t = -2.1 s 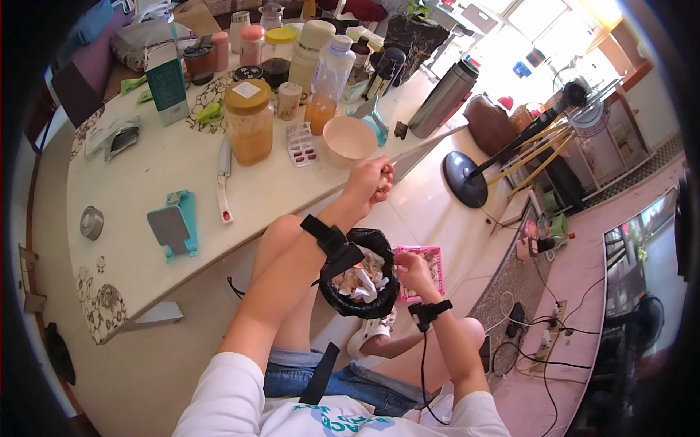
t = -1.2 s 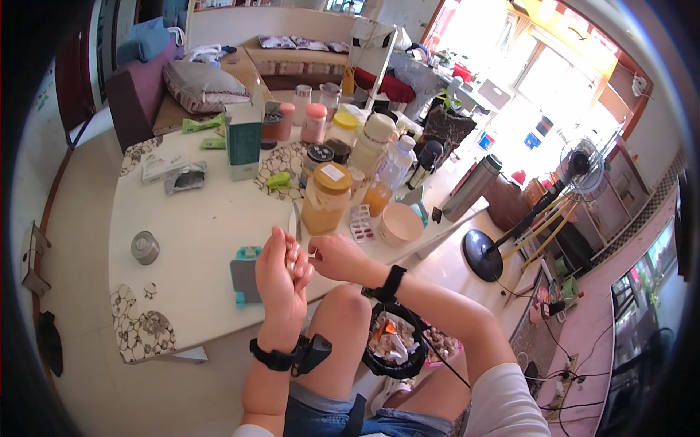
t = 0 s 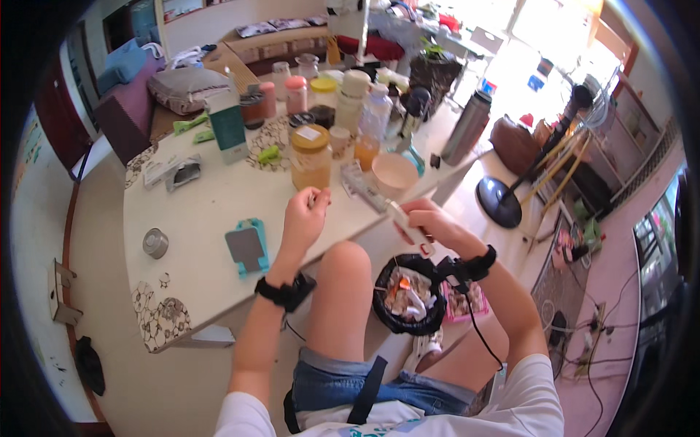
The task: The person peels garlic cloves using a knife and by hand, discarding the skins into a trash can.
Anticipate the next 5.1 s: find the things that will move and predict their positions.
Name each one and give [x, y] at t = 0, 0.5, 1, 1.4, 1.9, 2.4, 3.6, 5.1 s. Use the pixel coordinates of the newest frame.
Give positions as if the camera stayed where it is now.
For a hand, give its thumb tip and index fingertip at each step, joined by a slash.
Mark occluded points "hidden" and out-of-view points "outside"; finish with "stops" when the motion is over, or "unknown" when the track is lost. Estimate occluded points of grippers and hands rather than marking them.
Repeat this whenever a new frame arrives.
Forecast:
white-handled knife: [385, 205] [481, 245] [488, 256] [489, 254] [499, 254] [498, 254] [511, 256] [503, 255]
left hand: [324, 188]/[324, 204] [358, 206]/[351, 200] [353, 196]/[353, 192] [348, 181]/[353, 177] [371, 202]/[367, 197] [375, 197]/[371, 195] [425, 281]/[424, 275] [438, 293]/[451, 282]
right hand: [406, 221]/[405, 233] [486, 265]/[475, 265] [488, 276]/[478, 275] [488, 274]/[478, 271] [490, 273]/[484, 267] [488, 274]/[482, 269] [501, 270]/[493, 266] [493, 271]/[486, 265]

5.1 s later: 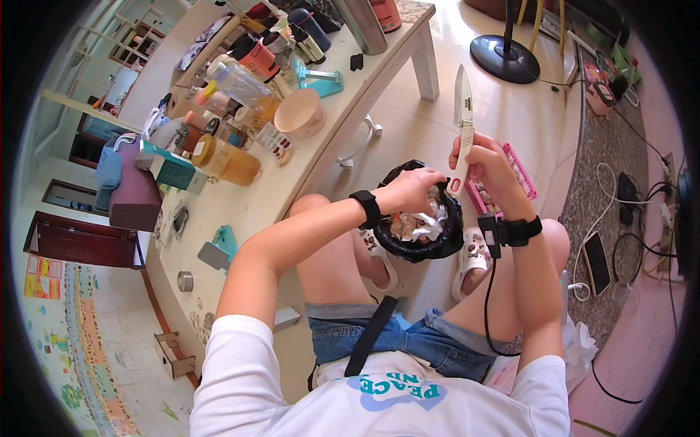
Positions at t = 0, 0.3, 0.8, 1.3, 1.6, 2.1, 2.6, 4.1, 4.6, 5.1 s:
white-handled knife: [466, 129] [467, 128] [461, 131] [458, 131] [455, 138] [460, 149] [426, 165] [423, 174] [411, 190] [424, 170]
single garlic clove: hidden hidden hidden hidden [281, 158] [416, 165] [420, 174] [413, 181] stops
left hand: [431, 205]/[443, 183] [403, 180]/[403, 176] [288, 156]/[287, 152] [285, 157]/[283, 152] [285, 161]/[280, 162] [404, 166]/[419, 163] [412, 176]/[422, 178] [411, 181]/[415, 184] [409, 180]/[415, 180] [403, 174]/[410, 178]
right hand: [469, 156]/[455, 152] [469, 154]/[458, 154] [464, 161]/[451, 156] [460, 162]/[449, 158] [458, 160]/[450, 160] [463, 160]/[454, 167] [417, 178]/[436, 176] [417, 184]/[432, 185] [410, 197]/[425, 197] [420, 181]/[431, 179]

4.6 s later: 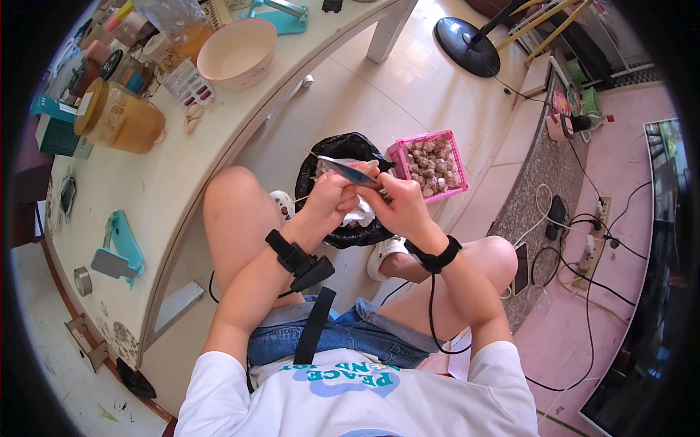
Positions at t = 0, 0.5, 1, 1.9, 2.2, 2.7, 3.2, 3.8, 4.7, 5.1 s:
white-handled knife: [364, 180] [387, 161] [384, 165] [382, 166] [368, 170] [361, 179] [382, 164] [379, 169] [381, 170] [385, 170]
single garlic clove: [371, 165] [368, 165] [371, 168] [370, 171] [356, 171] [359, 165] [369, 175] stops
left hand: [362, 166]/[369, 168] [357, 158]/[365, 164] [364, 162]/[370, 171] [368, 169]/[374, 172] [356, 167]/[364, 168] [350, 154]/[361, 159] [362, 167]/[368, 172] [361, 168]/[363, 183] [360, 169]/[363, 178] [364, 170]/[371, 179]
right hand: [363, 190]/[380, 192] [380, 174]/[392, 173] [375, 174]/[398, 178] [376, 176]/[389, 177] [364, 181]/[374, 178] [361, 189]/[376, 189] [372, 182]/[393, 177] [370, 183]/[391, 179] [368, 181]/[392, 181] [371, 181]/[387, 178]

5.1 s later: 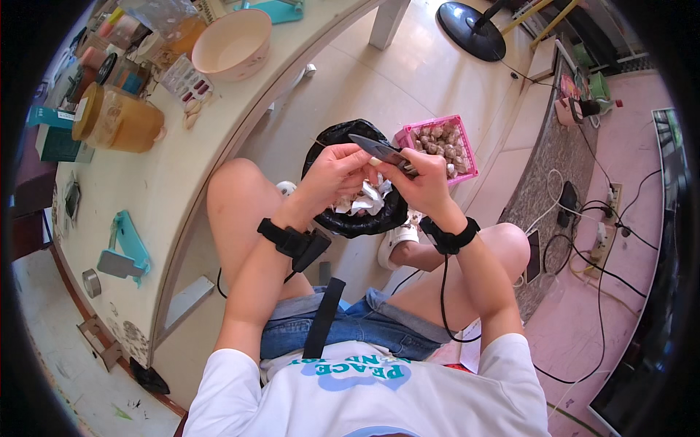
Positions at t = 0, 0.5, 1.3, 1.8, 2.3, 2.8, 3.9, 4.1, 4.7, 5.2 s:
white-handled knife: [392, 156] [368, 178] [389, 151] [367, 178] [393, 151] [392, 155] [374, 177] [406, 145] [401, 143] [406, 140]
left hand: [370, 157]/[377, 166] [355, 142]/[366, 142] [370, 151]/[380, 163] [360, 139]/[374, 146] [363, 144]/[380, 165] [366, 149]/[379, 166] [362, 142]/[375, 145] [361, 144]/[373, 145] [367, 148]/[374, 146] [366, 153]/[375, 156]
right hand: [377, 168]/[393, 164] [362, 185]/[384, 187] [382, 163]/[405, 166] [369, 187]/[387, 183] [384, 165]/[401, 162] [383, 167]/[397, 165] [370, 187]/[394, 186] [387, 168]/[395, 158] [390, 160]/[399, 161] [387, 164]/[394, 168]

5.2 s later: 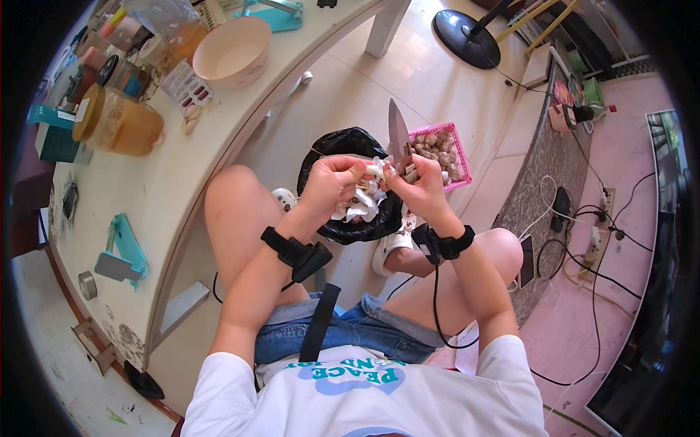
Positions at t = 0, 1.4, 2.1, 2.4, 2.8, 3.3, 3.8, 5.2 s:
white-handled knife: [401, 149] [392, 147] [397, 145] [398, 142] [409, 138] [386, 149] [393, 146] [395, 143]
single garlic clove: [373, 169] [373, 161] [375, 164] [376, 165] [376, 175] [364, 167] [360, 158] [368, 163]
left hand: [362, 161]/[371, 164] [366, 162]/[373, 168] [367, 161]/[373, 167] [369, 164]/[377, 163] [372, 173]/[377, 171] [366, 169]/[366, 163] [360, 159]/[363, 153] [364, 164]/[360, 146]
right hand: [383, 172]/[390, 176] [383, 169]/[390, 166] [383, 172]/[388, 169] [385, 168]/[385, 162] [393, 159]/[395, 158] [375, 174]/[379, 164] [381, 169]/[385, 163] [384, 165]/[383, 166]

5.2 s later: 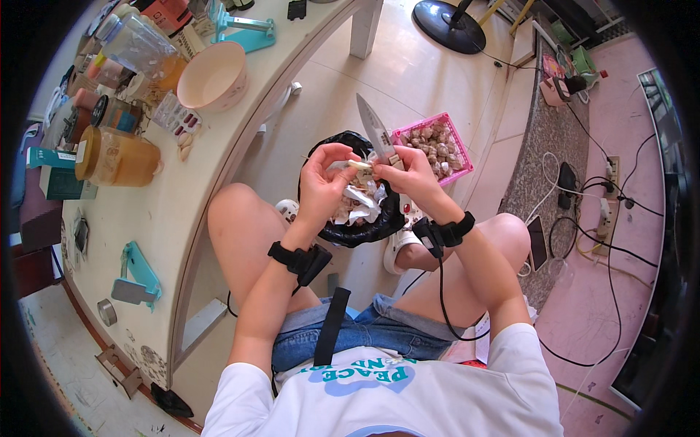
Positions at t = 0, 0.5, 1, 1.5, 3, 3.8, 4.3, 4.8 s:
white-handled knife: [383, 142] [381, 142] [378, 146] [381, 143] [377, 158] stops
left hand: [355, 166]/[349, 150] [360, 167]/[355, 155] [364, 175]/[364, 165] [366, 174]/[366, 162] [361, 173]/[361, 162] [358, 169]/[365, 163] stops
right hand: [375, 165]/[374, 166] [371, 166]/[371, 168] [373, 171]/[374, 172] [372, 171]/[371, 174] [372, 175]/[389, 171] [366, 174]/[385, 166] [368, 175]/[389, 171] [367, 175]/[393, 173]

